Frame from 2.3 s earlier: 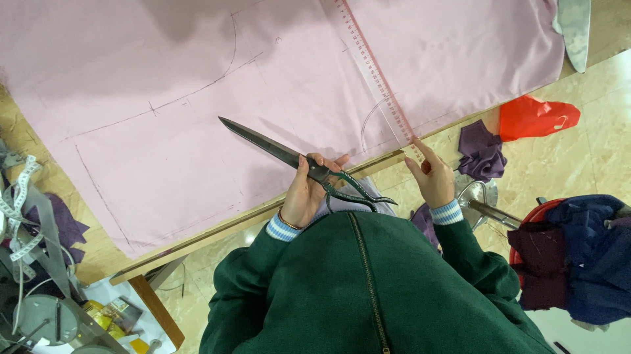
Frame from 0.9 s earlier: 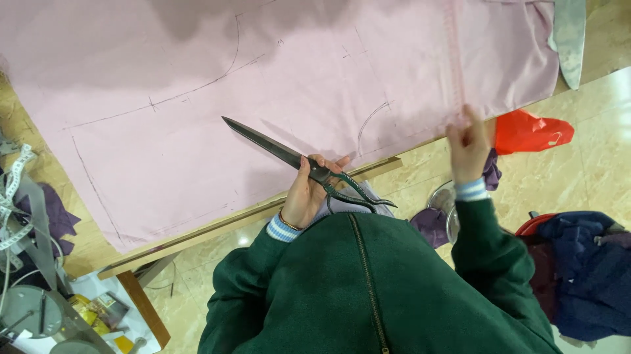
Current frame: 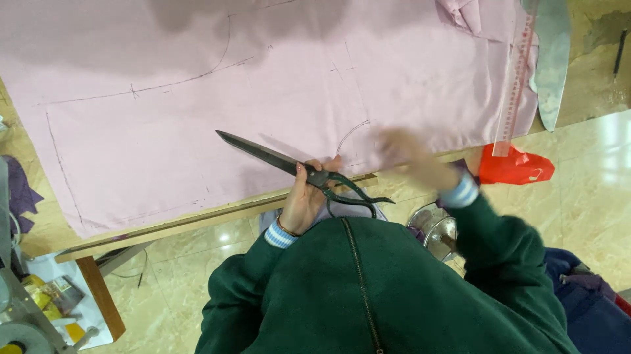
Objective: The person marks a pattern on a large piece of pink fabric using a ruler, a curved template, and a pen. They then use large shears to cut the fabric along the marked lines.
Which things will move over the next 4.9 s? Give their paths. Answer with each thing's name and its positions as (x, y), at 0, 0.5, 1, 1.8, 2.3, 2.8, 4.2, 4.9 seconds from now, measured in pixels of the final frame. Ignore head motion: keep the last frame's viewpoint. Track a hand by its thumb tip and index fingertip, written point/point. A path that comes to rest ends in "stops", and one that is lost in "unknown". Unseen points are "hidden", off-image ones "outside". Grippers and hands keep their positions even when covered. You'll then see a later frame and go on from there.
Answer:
large dark tailor's shears: (314, 176) (328, 192) (299, 180) (303, 182) (296, 192) (297, 194) (246, 194) (244, 194)
black pen: (620, 52) (620, 52) (620, 52) (620, 52) (630, 51) outside (267, 40) (275, 41)
left hand: (296, 163)/(318, 169) (347, 179)/(351, 170) (284, 166)/(308, 178) (283, 174)/(309, 176) (271, 186)/(297, 186) (275, 188)/(302, 188) (227, 187)/(252, 188) (225, 187)/(250, 187)
right hand: (382, 142)/(385, 110) (321, 215)/(334, 179) (498, 115)/(510, 103) (592, 67)/(614, 61) unknown

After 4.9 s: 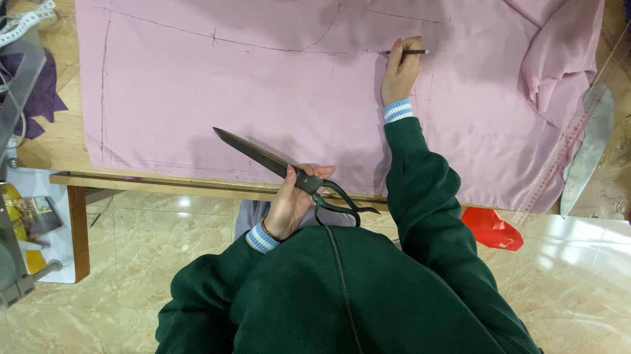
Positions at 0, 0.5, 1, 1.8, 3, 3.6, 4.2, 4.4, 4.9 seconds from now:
large dark tailor's shears: (305, 181) (303, 182) (334, 188) (382, 198) (362, 258) (362, 276) (366, 268) (368, 263) (365, 258)
black pen: (405, 52) (408, 52) (527, 94) outside hidden hidden hidden hidden hidden
large pink fabric: (327, 90) (327, 90) (327, 90) (327, 90) (327, 90) (281, 75) stops
left hand: (288, 168)/(313, 177) (286, 168)/(311, 177) (319, 171)/(341, 183) (367, 182)/(386, 194) (327, 227)/(337, 213) (357, 209)/(375, 185) (358, 218)/(375, 193) stops
right hand: (401, 41)/(397, 51) (404, 44)/(399, 53) (517, 96)/(533, 82) (525, 181)/(536, 167) (362, 277)/(358, 249) (374, 297)/(346, 272) (369, 281)/(365, 262) (371, 276)/(370, 252) (365, 271)/(366, 250)

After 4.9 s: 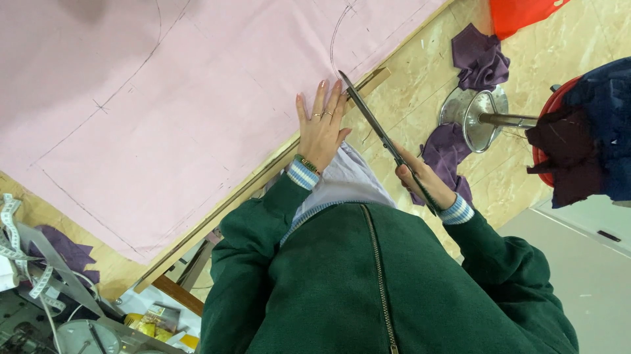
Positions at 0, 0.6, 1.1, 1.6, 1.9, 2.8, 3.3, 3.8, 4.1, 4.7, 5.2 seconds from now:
large dark tailor's shears: (393, 150) (389, 150) (382, 149) (377, 148) (373, 147) (357, 145) (346, 141) (334, 132) (331, 130) (324, 127) (318, 117)
large pink fabric: (179, 81) (177, 78) (177, 76) (173, 73) (172, 70) (165, 61) (153, 54) (147, 38) (147, 34) stops
left hand: (353, 126)/(345, 91) (353, 127)/(343, 89) (351, 128)/(340, 89) (348, 128)/(336, 88) (344, 128)/(333, 87) (333, 126)/(321, 84) (321, 120)/(314, 78) (313, 117)/(309, 73) (311, 116)/(309, 72) (305, 107)/(304, 63) (304, 104)/(302, 59)
right hand: (400, 162)/(391, 143) (393, 163)/(388, 146) (384, 163)/(380, 145) (379, 160)/(376, 143) (375, 160)/(370, 142) (361, 157)/(349, 153) (347, 152)/(335, 147) (331, 145)/(321, 142) (326, 143)/(321, 139) (319, 139)/(309, 140) (312, 127)/(302, 128)

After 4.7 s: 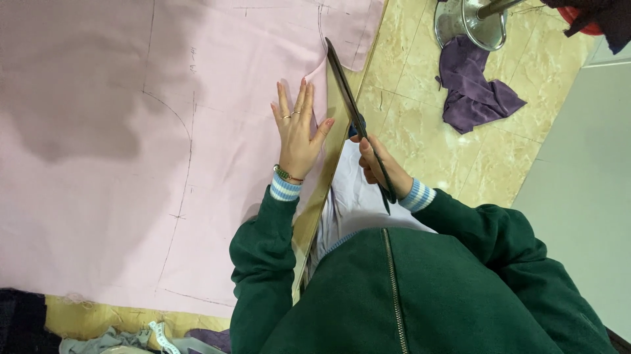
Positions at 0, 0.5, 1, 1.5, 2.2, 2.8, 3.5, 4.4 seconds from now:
large dark tailor's shears: (359, 125) (349, 119) (345, 118) (341, 112) (338, 109) (334, 105) (332, 106) (330, 101)
large pink fabric: (173, 140) (171, 143) (169, 142) (167, 140) (166, 138) (164, 135) hidden (161, 133)
left hand: (334, 119)/(311, 83) (333, 117)/(309, 81) (329, 116)/(304, 80) (330, 118)/(306, 82) (323, 118)/(300, 81) (321, 118)/(300, 81) unknown
right hand: (363, 138)/(351, 143) (350, 132)/(339, 136) (347, 130)/(332, 137) (340, 124)/(330, 133) (338, 122)/(326, 131) (330, 119)/(322, 127) (327, 119)/(320, 129) (325, 112)/(316, 125)

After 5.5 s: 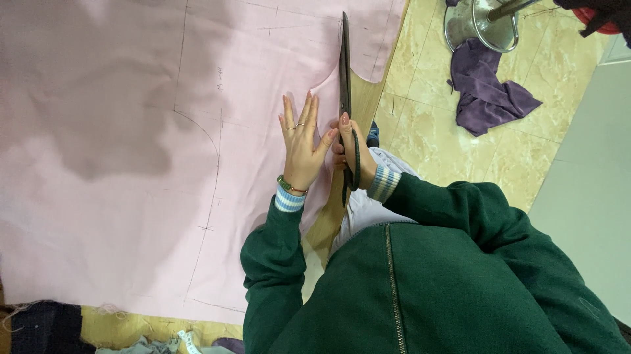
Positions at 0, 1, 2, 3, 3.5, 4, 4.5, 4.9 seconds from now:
large dark tailor's shears: (346, 105) (360, 102) (436, 24) (422, 26) (423, 25) (426, 21) (426, 19) (420, 20)
large pink fabric: (190, 151) (193, 152) (248, 115) (256, 116) stops
left hand: (337, 129)/(316, 95) (342, 129)/(321, 95) (361, 75)/(334, 62) (368, 55)/(342, 49) stops
right hand: (344, 113)/(330, 125) (365, 110)/(347, 127) (451, 6)/(476, 49) (446, 25)/(438, 47) (441, 25)/(432, 45) (442, 16)/(432, 44) (444, 14)/(437, 42) (436, 17)/(428, 41)

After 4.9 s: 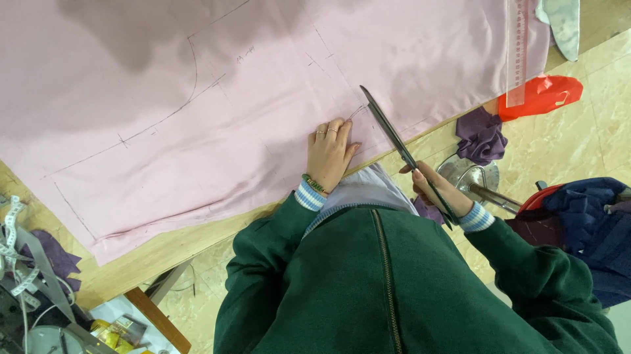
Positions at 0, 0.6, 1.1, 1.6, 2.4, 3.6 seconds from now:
large dark tailor's shears: (407, 158) (401, 147) (396, 138) (387, 131) (377, 115) (362, 85)
right hand: (415, 168)/(402, 175) (404, 159)/(400, 164) (399, 151)/(395, 155) (391, 145)/(389, 154) (382, 125)/(378, 137) (365, 99)/(362, 111)

